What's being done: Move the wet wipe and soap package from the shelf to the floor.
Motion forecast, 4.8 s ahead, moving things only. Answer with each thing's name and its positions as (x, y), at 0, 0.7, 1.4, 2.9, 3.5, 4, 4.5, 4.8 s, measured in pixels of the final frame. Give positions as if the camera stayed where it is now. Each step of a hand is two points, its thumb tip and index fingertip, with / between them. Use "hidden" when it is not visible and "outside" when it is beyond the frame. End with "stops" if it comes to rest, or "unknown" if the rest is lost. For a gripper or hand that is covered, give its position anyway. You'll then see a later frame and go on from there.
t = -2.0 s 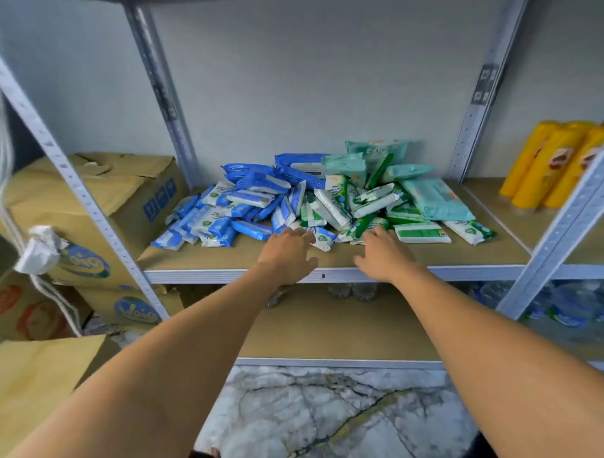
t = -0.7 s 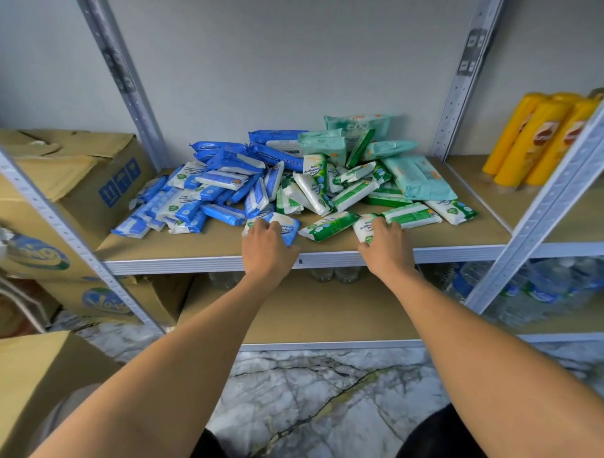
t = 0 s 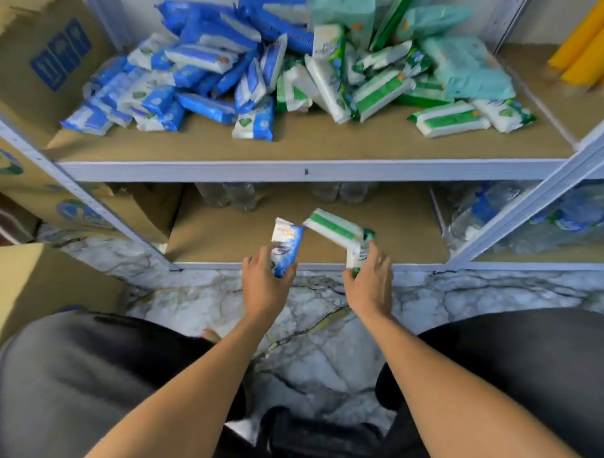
blue and white wipe pack: (285, 246) (283, 301) (293, 311) (291, 317) stops
green and white wipe pack: (359, 253) (344, 308) stops
green and white wipe pack: (334, 229) (295, 283) stops
blue and white wipe pack: (254, 121) hidden hidden (256, 115) (260, 128) (269, 197) (277, 282) (274, 289)
green and white wipe pack: (451, 119) hidden hidden (447, 116) (406, 128) (383, 192) (335, 290) (317, 296)
left hand: (293, 264)/(279, 248) (286, 316)/(278, 303) (294, 327)/(288, 311) (285, 146)/(264, 119) (265, 143)/(250, 125) (283, 217)/(262, 189) (283, 301)/(270, 289) (278, 314)/(273, 300)
right hand: (348, 270)/(370, 245) (338, 321)/(341, 308) (336, 323)/(340, 303) (396, 140)/(425, 112) (400, 140)/(412, 136) (369, 223)/(393, 196) (332, 304)/(345, 287) (312, 309)/(320, 301)

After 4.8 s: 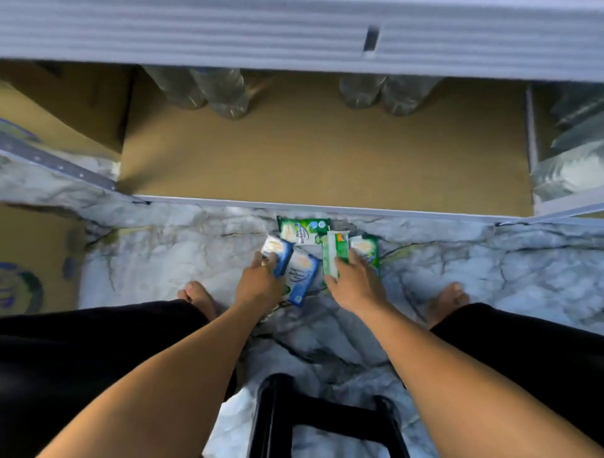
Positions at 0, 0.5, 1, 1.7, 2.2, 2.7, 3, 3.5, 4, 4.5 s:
blue and white wipe pack: outside outside outside outside outside outside outside (294, 247) (300, 256) (292, 294)
green and white wipe pack: outside outside outside outside outside outside outside (361, 254) (344, 251) (340, 258)
left hand: (281, 274)/(274, 251) (286, 283)/(275, 251) (308, 263)/(301, 219) outside outside outside (251, 56)/outside (292, 276)/(287, 262) (290, 275)/(293, 255) (310, 263)/(298, 238)
right hand: (327, 272)/(338, 257) (334, 282)/(341, 254) (351, 269)/(364, 228) unknown

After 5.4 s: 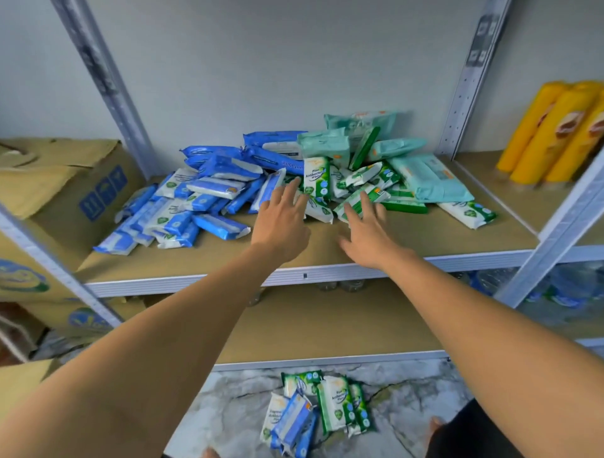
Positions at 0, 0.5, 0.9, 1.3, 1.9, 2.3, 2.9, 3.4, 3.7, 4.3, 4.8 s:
green and white wipe pack: (317, 210) (326, 218) (315, 256) (303, 341) (299, 395) (299, 390) (292, 404) stops
green and white wipe pack: (361, 200) (370, 219) (370, 237) (342, 338) (339, 398) (340, 400) (343, 405) stops
blue and white wipe pack: (221, 227) (221, 227) (221, 227) (221, 227) (221, 227) (221, 227) (221, 227) (221, 227) (225, 230) (238, 255) (287, 338)
green and white wipe pack: (316, 178) (316, 178) (316, 178) (316, 178) (316, 178) (316, 178) (316, 178) (316, 178) (311, 200) (328, 248) (331, 335)
left hand: (302, 224)/(305, 194) (319, 226)/(307, 211) (314, 273)/(302, 252) (302, 365)/(292, 344) (297, 415)/(295, 402) (295, 410)/(293, 402) (295, 336)/(292, 325) (254, 243)/(244, 224) (246, 250)/(237, 230) (240, 270)/(226, 255) (288, 360)/(281, 335)
right hand: (339, 238)/(347, 203) (352, 224)/(376, 234) (355, 257)/(369, 252) (336, 365)/(347, 325) (338, 414)/(340, 395) (347, 405)/(347, 393) (337, 332)/(339, 320) (311, 233)/(313, 215) (315, 233)/(311, 203) (335, 261)/(346, 244) (334, 361)/(344, 328)

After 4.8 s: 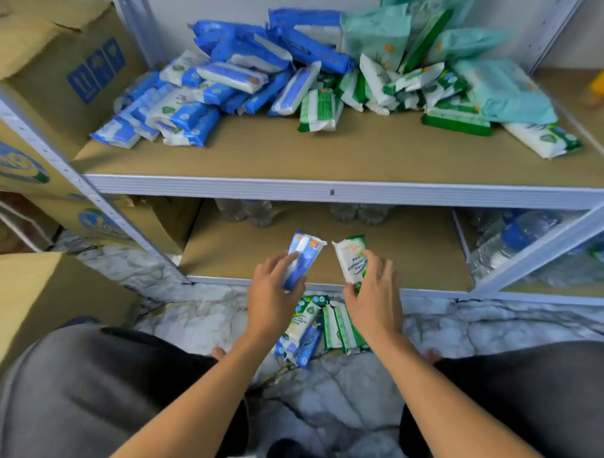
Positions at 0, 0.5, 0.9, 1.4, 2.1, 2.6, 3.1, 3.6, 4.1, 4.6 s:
blue and white wipe pack: (302, 259) (309, 317) (314, 317) (318, 331) stops
green and white wipe pack: (352, 260) (340, 309) (342, 309) (344, 315) stops
green and white wipe pack: (319, 110) (319, 110) (319, 110) (319, 110) (319, 110) (322, 104) (318, 131) (312, 182) (299, 289) (290, 303)
green and white wipe pack: (457, 122) (457, 122) (457, 122) (457, 122) (457, 122) (444, 118) (426, 138) (394, 189) (344, 298) (320, 295)
left hand: (302, 280)/(298, 254) (314, 327)/(309, 315) (316, 326)/(312, 315) (318, 310)/(317, 303) (349, 151)/(349, 130) (360, 138)/(334, 99) (314, 149)/(314, 132) (312, 215)/(308, 185) (297, 307)/(293, 285) (294, 313)/(288, 310)
right hand: (350, 286)/(365, 255) (343, 322)/(349, 309) (342, 327)/(348, 310) (354, 314)/(362, 299) (409, 163)/(414, 140) (441, 129)/(457, 106) (440, 140)/(440, 122) (393, 220)/(403, 194) (342, 311)/(348, 296) (320, 309)/(319, 302)

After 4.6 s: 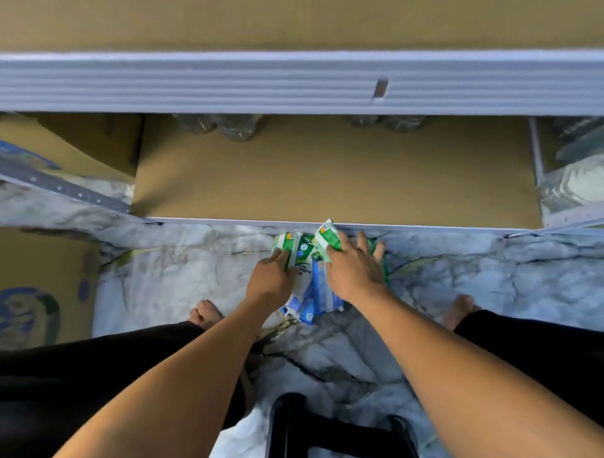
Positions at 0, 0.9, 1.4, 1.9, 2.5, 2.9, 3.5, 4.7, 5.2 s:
green and white wipe pack: (288, 248) (260, 253) stops
blue and white wipe pack: outside outside outside outside outside (18, 10) (283, 266) (291, 253) (291, 253)
green and white wipe pack: outside outside outside outside outside (404, 5) (372, 260) hidden (397, 246)
left hand: (294, 265)/(287, 257) (271, 257)/(264, 219) outside outside outside (85, 106)/(35, 51) (288, 294)/(283, 273) (301, 284)/(294, 261) (169, 192)/(170, 173)
right hand: (329, 262)/(327, 249) (331, 271)/(334, 231) outside outside outside (431, 76)/outside (374, 292)/(392, 272) (391, 276)/(393, 266) (348, 142)/(349, 108)

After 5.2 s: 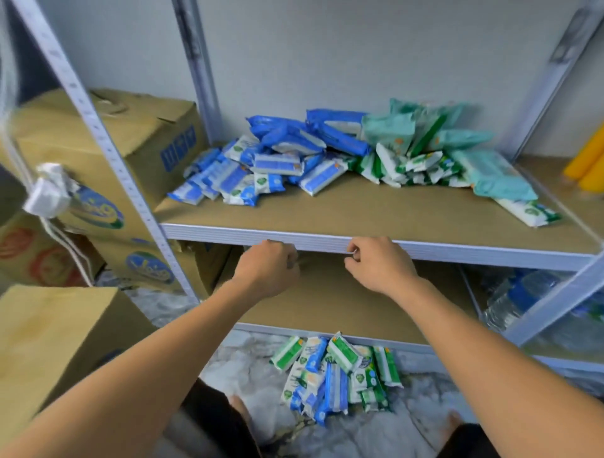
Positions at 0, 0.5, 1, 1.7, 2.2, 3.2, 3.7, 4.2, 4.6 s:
blue and white wipe pack: (242, 192) (248, 192) (252, 205) (290, 268) (319, 343) (328, 359) stops
blue and white wipe pack: (323, 176) (323, 176) (331, 190) (359, 245) (376, 356) (383, 359) (385, 368) stops
blue and white wipe pack: (269, 183) (269, 183) (269, 183) (269, 183) (269, 183) (269, 183) (269, 183) (269, 183) (269, 197)
left hand: (298, 265)/(293, 263) (264, 203)/(247, 184) (262, 214)/(247, 206) (293, 291)/(285, 264) (320, 355)/(315, 334) (335, 367)/(329, 356) (318, 320)/(316, 309) (290, 205)/(285, 189) (283, 209)/(276, 191)
right hand: (347, 256)/(348, 250) (303, 200)/(311, 184) (311, 200)/(319, 197) (360, 271)/(370, 247) (374, 372)/(382, 352) (383, 363)/(388, 352) (368, 306)/(369, 294) (335, 213)/(333, 214) (300, 183)/(291, 165)

